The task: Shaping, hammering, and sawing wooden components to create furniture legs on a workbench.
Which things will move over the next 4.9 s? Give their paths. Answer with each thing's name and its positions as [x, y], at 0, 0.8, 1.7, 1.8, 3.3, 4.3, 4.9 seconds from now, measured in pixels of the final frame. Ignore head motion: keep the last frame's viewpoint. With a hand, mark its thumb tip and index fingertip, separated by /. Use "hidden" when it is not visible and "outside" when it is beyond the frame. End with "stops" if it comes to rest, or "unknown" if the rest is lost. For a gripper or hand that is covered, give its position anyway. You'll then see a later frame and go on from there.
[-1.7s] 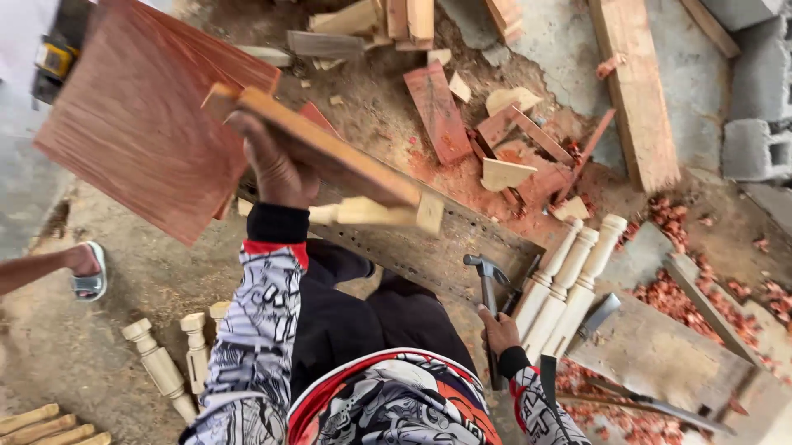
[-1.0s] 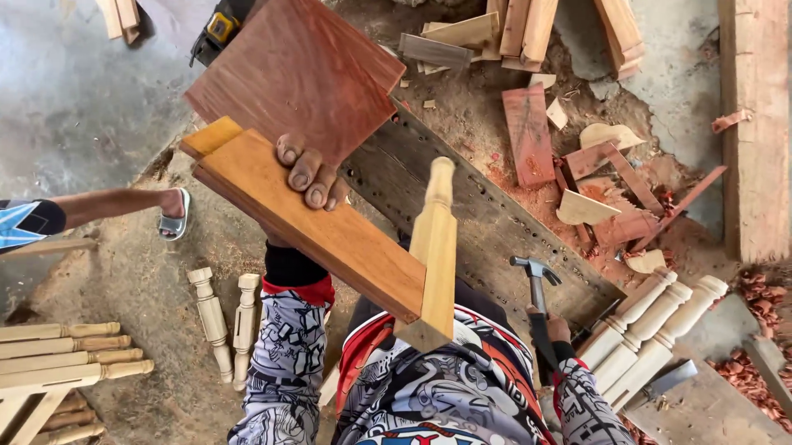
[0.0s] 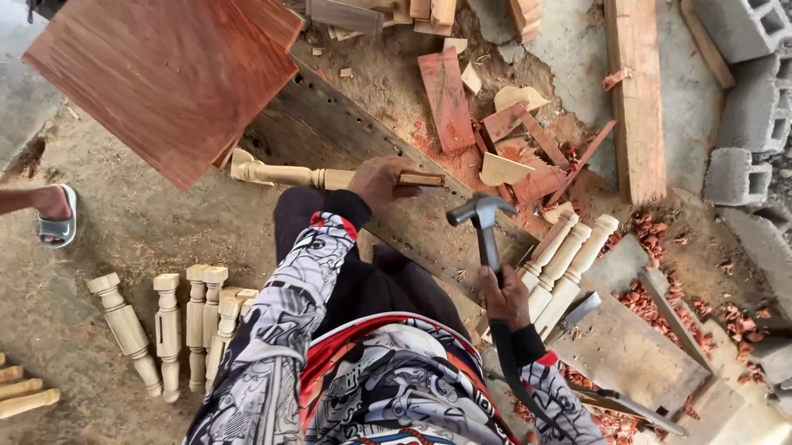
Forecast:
pale turned wooden leg with mortises: [322, 178] [314, 164] [340, 173] [338, 164] [312, 197] [344, 178] [344, 176]
orange-brown wooden rail with tenons: [418, 180] [406, 183] [432, 204] [436, 205] [404, 300] [444, 191] [444, 182]
claw hammer: [489, 251] [450, 220] [488, 253] [489, 256] [471, 244] stops
left hand: [422, 189]/[417, 174] [402, 187]/[412, 180] [395, 187]/[404, 167] [386, 180]/[387, 156] [367, 224]/[390, 191] [394, 184]/[381, 187] [388, 190]/[378, 193]
right hand: [484, 269]/[485, 283] [452, 250]/[471, 255] [478, 259]/[477, 278] [479, 258]/[477, 279] [410, 356]/[384, 325] [488, 196]/[427, 202] [451, 216]/[419, 217]

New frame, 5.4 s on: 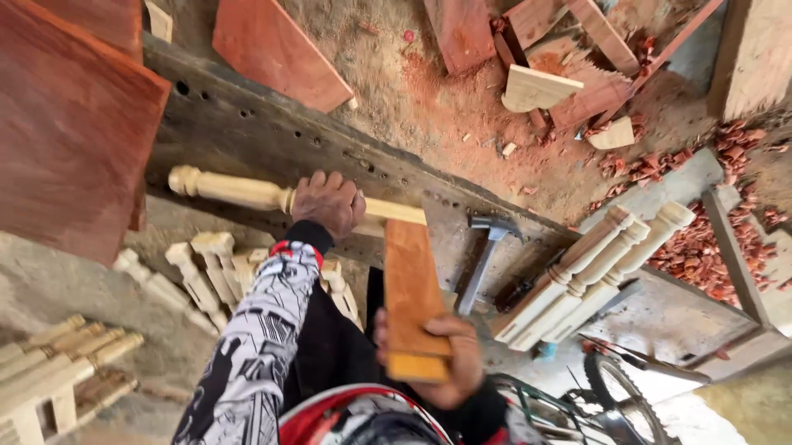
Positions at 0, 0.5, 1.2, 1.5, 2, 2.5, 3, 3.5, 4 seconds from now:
pale turned wooden leg with mortises: [293, 201] [291, 205] [286, 209] [279, 206] [274, 201] [271, 204] [271, 202] [269, 204] [265, 207]
orange-brown wooden rail with tenons: [413, 294] [426, 297] [421, 309] [417, 299] [394, 296] [409, 302] [415, 301] [413, 307] [384, 335]
right hand: [437, 323]/[393, 306] [450, 322]/[402, 313] [460, 331]/[420, 306] [489, 281]/[400, 284] [432, 312]/[388, 303] [448, 313]/[401, 292] [451, 319]/[401, 308] [443, 322]/[395, 323] [432, 336]/[377, 325]

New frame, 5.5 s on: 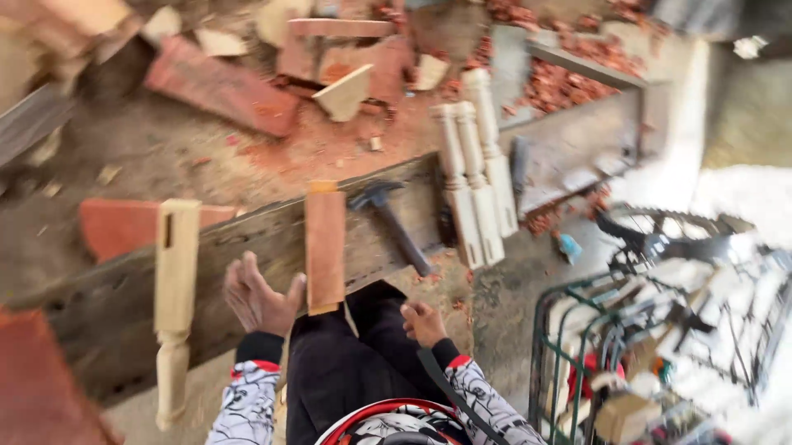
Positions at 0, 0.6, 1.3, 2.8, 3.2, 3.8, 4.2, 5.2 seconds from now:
orange-brown wooden rail with tenons: [325, 247] [315, 234] [239, 288] [231, 291] [229, 290] [229, 281] [276, 268] [295, 253]
claw hammer: [394, 225] [394, 225] [359, 242] [405, 233] stops
wooden frame bow saw: [594, 200] [594, 200] [623, 206] hidden outside [161, 109] [67, 96] [57, 143]
left hand: [297, 274]/[245, 253] [319, 274]/[284, 238] [389, 242]/[345, 234] [292, 236]/[249, 207] [285, 223]/[253, 201] [298, 226]/[248, 199] [303, 209]/[282, 210] [296, 211]/[301, 214]
right hand: [404, 306]/[403, 307] [501, 317]/[499, 315] [589, 221]/[604, 213] unknown

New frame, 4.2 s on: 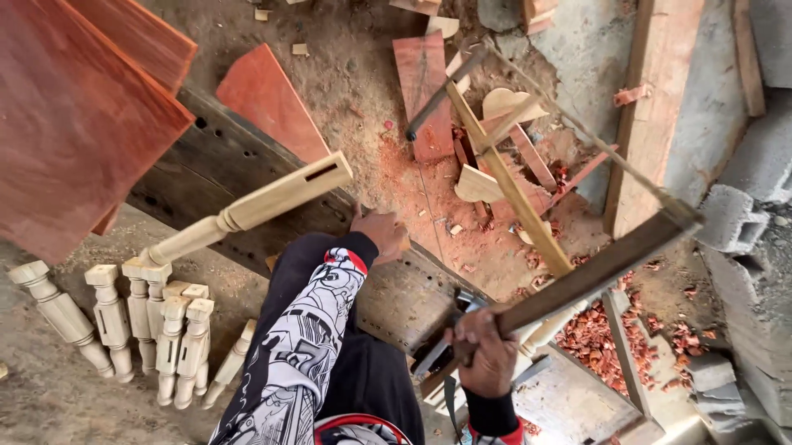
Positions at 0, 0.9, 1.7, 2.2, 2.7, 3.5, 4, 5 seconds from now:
orange-brown wooden rail with tenons: [346, 250] [369, 256] [377, 256] [376, 255] [376, 257] [340, 247] [340, 248] [343, 258]
wooden frame bow saw: [514, 192] [459, 176] [475, 201] [456, 179] [474, 210] [474, 206] [487, 229] [456, 198]
left hand: [404, 235]/[388, 214] [399, 232]/[394, 231] [403, 234]/[387, 234] [401, 233]/[385, 229] [398, 232]/[384, 228] [388, 242]/[384, 223] [391, 249]/[386, 225] [390, 248]/[387, 231]
right hand: [481, 314]/[479, 312] [467, 297]/[456, 318] [513, 361]/[495, 374] [466, 281]/[456, 296] [496, 356]/[484, 371] [452, 330]/[472, 330] [473, 394]/[496, 393] [433, 302]/[443, 302]

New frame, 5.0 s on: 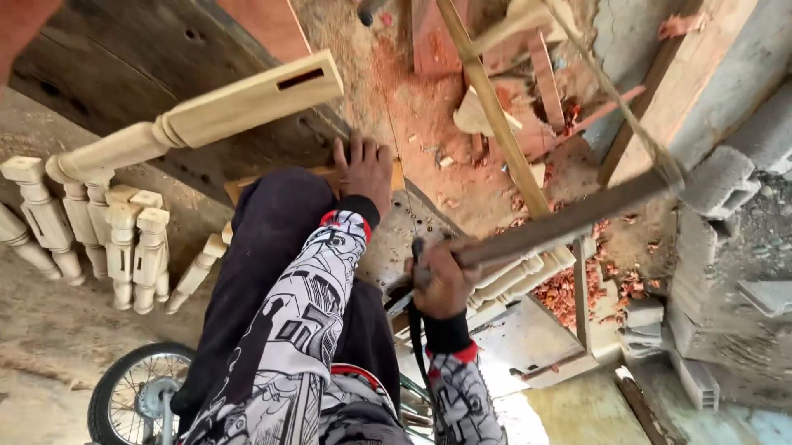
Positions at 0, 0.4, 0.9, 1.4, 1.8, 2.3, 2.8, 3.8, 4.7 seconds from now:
wooden frame bow saw: [497, 117] [522, 182] [520, 169] [509, 153] [495, 105] [498, 129] [510, 159] [517, 190] [502, 142]
right hand: [431, 243]/[444, 246] [463, 367]/[485, 367] [455, 332]/[470, 337] [442, 310]/[455, 322] [428, 232]/[433, 239] [426, 271]/[433, 277] [433, 313]/[435, 319] [453, 363]/[468, 375] [439, 296]/[453, 308]

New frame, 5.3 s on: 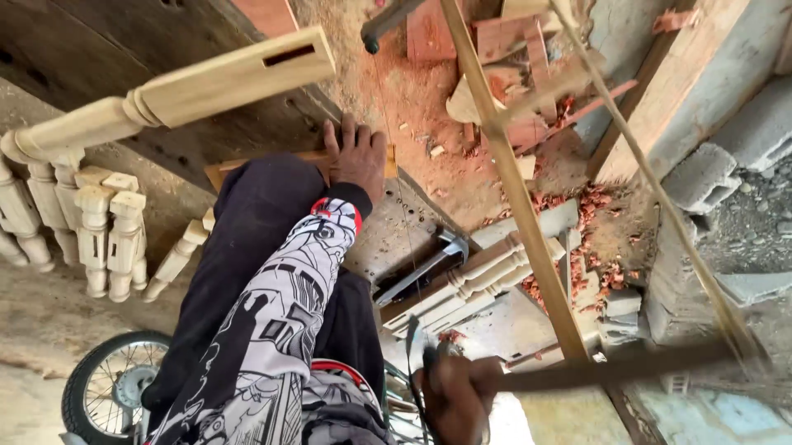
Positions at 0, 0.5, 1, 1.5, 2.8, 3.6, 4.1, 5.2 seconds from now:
orange-brown wooden rail with tenons: [311, 159] [315, 163] [310, 161] [307, 164] [298, 153] [301, 156] [301, 152] [387, 133]
wooden frame bow saw: [510, 176] [514, 177] [510, 174] [499, 171] [498, 174] [491, 153] [488, 142] [666, 327]
left hand: [375, 168]/[375, 143] [372, 166]/[377, 143] [371, 161]/[373, 136] [371, 159]/[372, 139] [365, 160]/[366, 134] [367, 161]/[369, 133] [370, 161]/[371, 132] [390, 163]/[385, 113]
right hand: [442, 355]/[457, 373] [438, 352]/[448, 362] [444, 349]/[451, 359] [436, 325]/[440, 339] [427, 336]/[431, 350] [431, 311]/[439, 318] [425, 309]/[433, 324] [571, 409]/[564, 418]

